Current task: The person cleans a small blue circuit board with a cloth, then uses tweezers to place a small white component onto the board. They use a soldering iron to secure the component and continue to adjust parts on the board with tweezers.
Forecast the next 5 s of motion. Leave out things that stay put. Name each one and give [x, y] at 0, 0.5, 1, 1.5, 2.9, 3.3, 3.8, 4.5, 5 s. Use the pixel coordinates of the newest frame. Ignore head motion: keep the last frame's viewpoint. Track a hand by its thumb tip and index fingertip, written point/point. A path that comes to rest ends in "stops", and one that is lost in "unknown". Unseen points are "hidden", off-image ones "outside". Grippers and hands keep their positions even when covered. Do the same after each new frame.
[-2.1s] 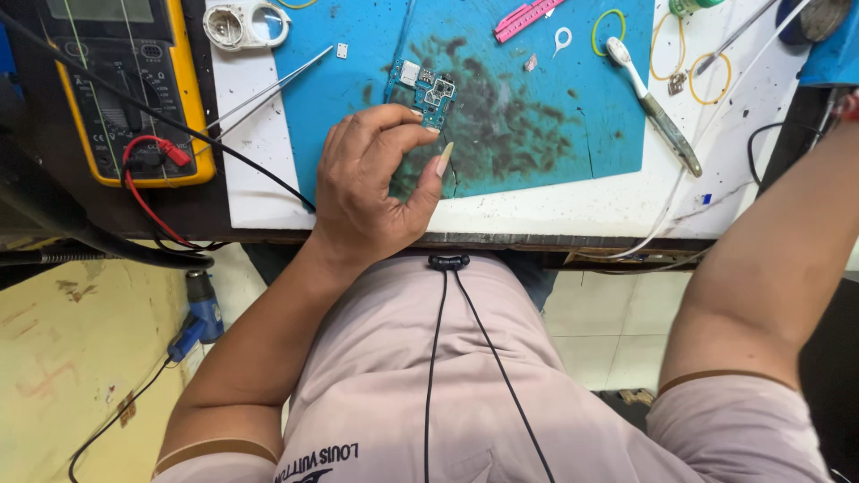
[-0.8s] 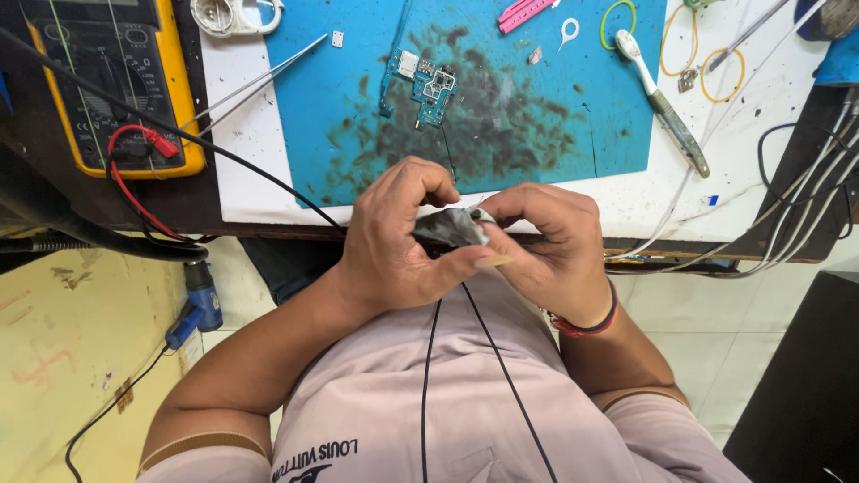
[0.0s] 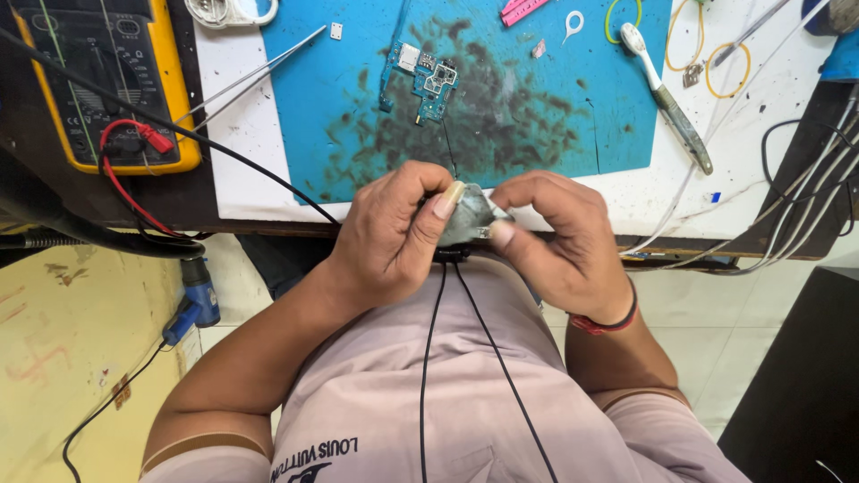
small blue circuit board: [431, 81] [431, 81] [431, 81] [418, 62] stops
stained grey cloth: [470, 216] [473, 220] [502, 162] [452, 94] [445, 87] [468, 90] [448, 91] [444, 87] [441, 83]
left hand: [448, 197]/[450, 192] [466, 209]/[453, 211] [445, 181]/[432, 165] [426, 134]/[424, 93] stops
right hand: [499, 235]/[498, 209] [512, 230]/[500, 233] [499, 144]/[505, 134] [455, 116]/[443, 93] [452, 110]/[445, 91] [465, 111]/[464, 95] [456, 116]/[444, 93] [447, 112]/[438, 94] [444, 112]/[439, 97]

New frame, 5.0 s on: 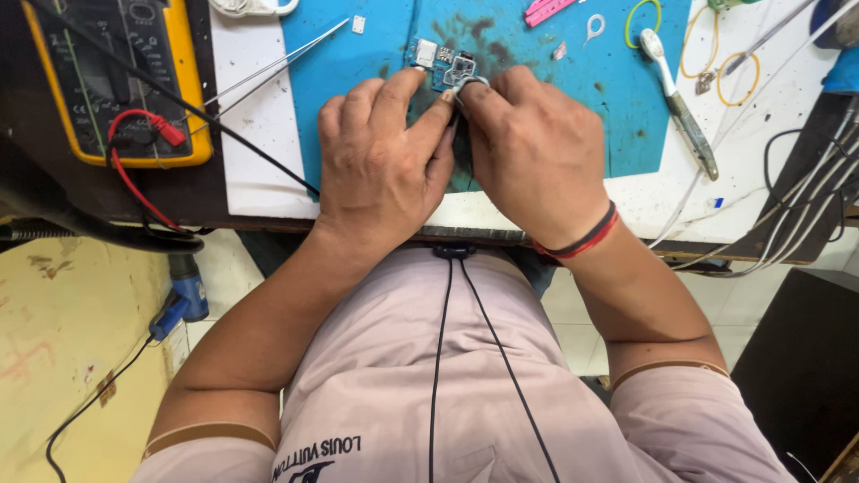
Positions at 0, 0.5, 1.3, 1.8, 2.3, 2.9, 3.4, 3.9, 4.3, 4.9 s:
stained grey cloth: [470, 86] [474, 89] [476, 88] [478, 84] [476, 86] [474, 91] [472, 88] [471, 88] [475, 84] [500, 124]
right hand: [471, 116]/[466, 100] [481, 117]/[476, 101] [487, 122]/[473, 94] [489, 123]/[478, 93] [484, 117]/[473, 89] [482, 123]/[474, 97] [478, 123]/[470, 99] [479, 122]/[471, 98] [483, 117]/[475, 95] [488, 141]/[496, 129]

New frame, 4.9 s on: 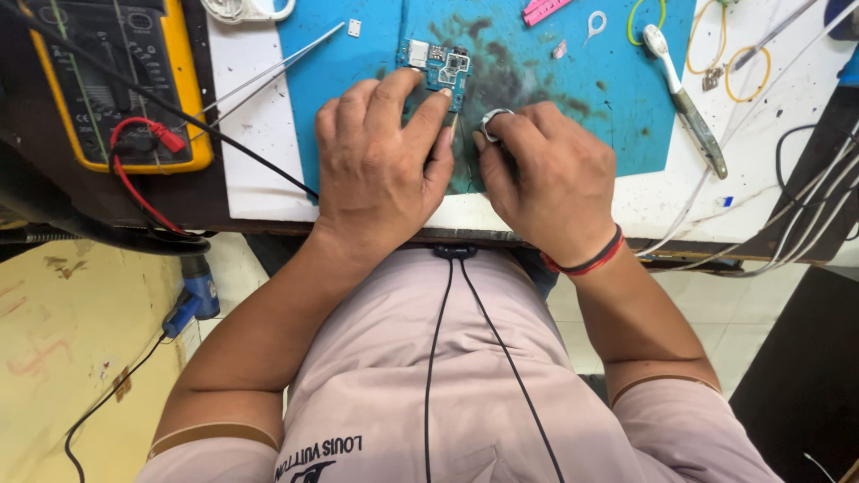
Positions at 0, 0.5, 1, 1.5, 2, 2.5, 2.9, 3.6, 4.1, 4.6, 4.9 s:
stained grey cloth: [494, 121] [482, 125] [511, 111] [472, 87] [469, 82] [470, 84] [467, 86] [464, 81] [622, 55] [630, 50] [630, 50]
metal tweezers: [277, 70] [277, 70] [277, 70] [277, 70] [277, 70] [277, 70] [277, 70] [277, 70] [277, 70] [286, 78] [481, 169]
left hand: [447, 134]/[446, 92] [445, 134]/[444, 92] [446, 133]/[444, 93] [446, 134]/[442, 91] [446, 134]/[444, 92] [445, 133]/[442, 92] [444, 135]/[442, 94] [444, 134]/[441, 93] [356, 118]/[330, 67] [272, 113]/[262, 84] [444, 186]/[438, 157]
right hand: [483, 138]/[491, 126] [480, 142]/[484, 134] [499, 121]/[510, 114] [466, 110]/[467, 92] [463, 109]/[462, 89] [463, 106]/[463, 87] [463, 109]/[461, 89] [465, 112]/[459, 89] [626, 53]/[654, 27] [603, 99]/[625, 88] [481, 178]/[477, 135]

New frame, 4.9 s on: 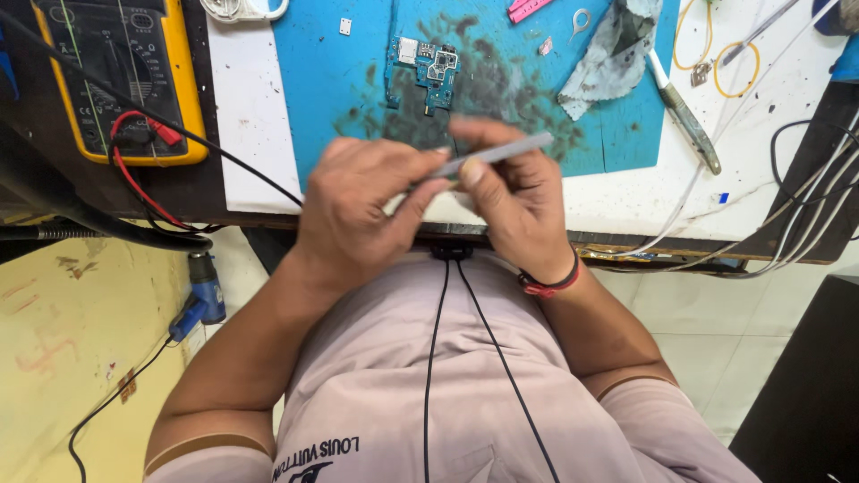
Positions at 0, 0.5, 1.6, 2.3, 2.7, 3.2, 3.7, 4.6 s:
metal tweezers: [472, 160] [543, 154] [607, 132] [583, 119] [540, 113] [475, 77] [465, 80] [464, 87]
left hand: [439, 180]/[433, 153] [440, 181]/[445, 176] [424, 109]/[394, 116] unknown
right hand: [474, 173]/[471, 132] [529, 162]/[528, 144] [579, 129]/[602, 119] [546, 124]/[578, 103] [495, 112]/[510, 84] [425, 73]/[434, 32] [417, 75]/[425, 41] [417, 74]/[426, 48]

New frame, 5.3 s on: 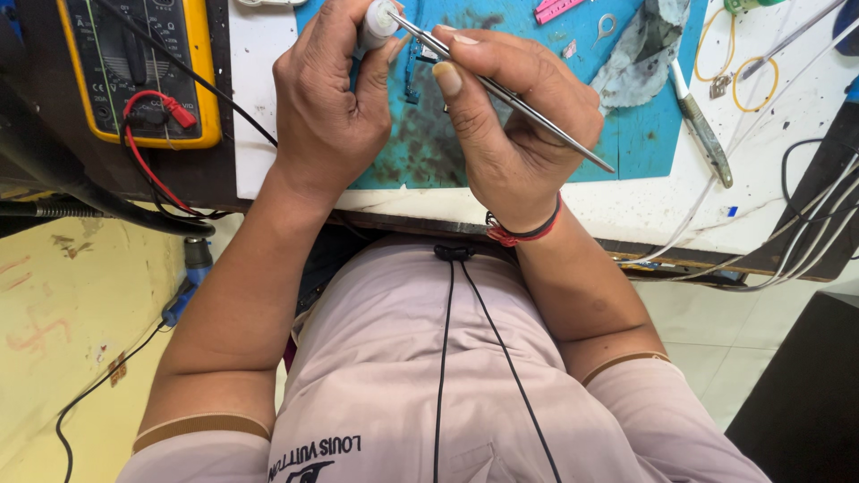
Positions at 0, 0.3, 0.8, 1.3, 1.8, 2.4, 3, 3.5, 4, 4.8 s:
small blue circuit board: [427, 56] [427, 56] [427, 56] [427, 56] [462, 63] [450, 61] stops
metal tweezers: [502, 93] [502, 92] [528, 42] [616, 108] [568, 87] [524, 107] [521, 108] [520, 108] [546, 104] [519, 108]
left hand: [397, 31]/[387, 16] [396, 30]/[386, 16] [394, 34]/outside outside [449, 126]/[441, 80] [449, 125]/[445, 90] stops
right hand: [445, 70]/[458, 45] [446, 68]/[460, 41] [510, 39]/[495, 19] [593, 136]/[607, 70] [576, 121]/[584, 75] [526, 118]/[531, 113] [525, 119]/[524, 111] [526, 121]/[526, 109] [536, 109]/[541, 85] [520, 119]/[525, 107]

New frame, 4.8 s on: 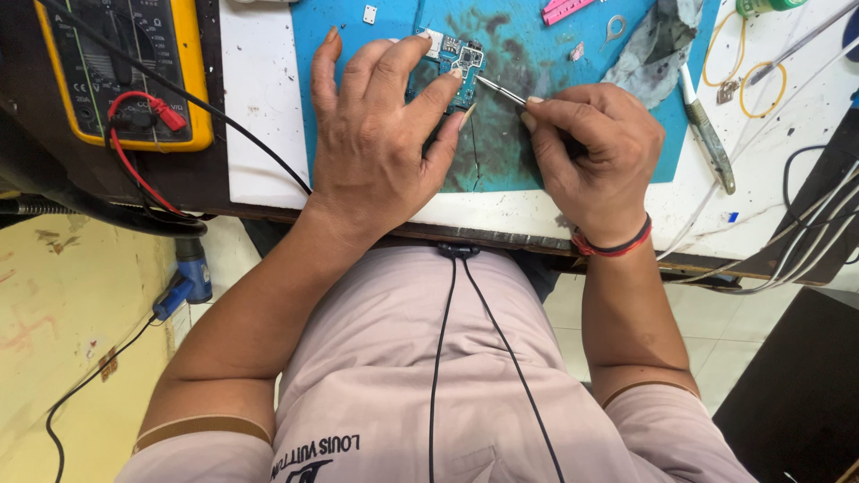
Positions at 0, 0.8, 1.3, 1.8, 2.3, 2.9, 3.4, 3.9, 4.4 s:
metal tweezers: [530, 106] [560, 89] [617, 31] [624, 41] stops
soldering iron: hidden hidden hidden hidden [702, 128] [600, 187] [650, 185] [572, 158] [568, 159]
right hand: [530, 117]/[537, 105] [568, 96]/[573, 86] [594, 87]/[612, 71] [577, 104]/[601, 89] [697, 68]/[721, 33] [573, 139]/[576, 131] [599, 121]/[601, 128] [517, 125]/[538, 114] [512, 123]/[532, 118]

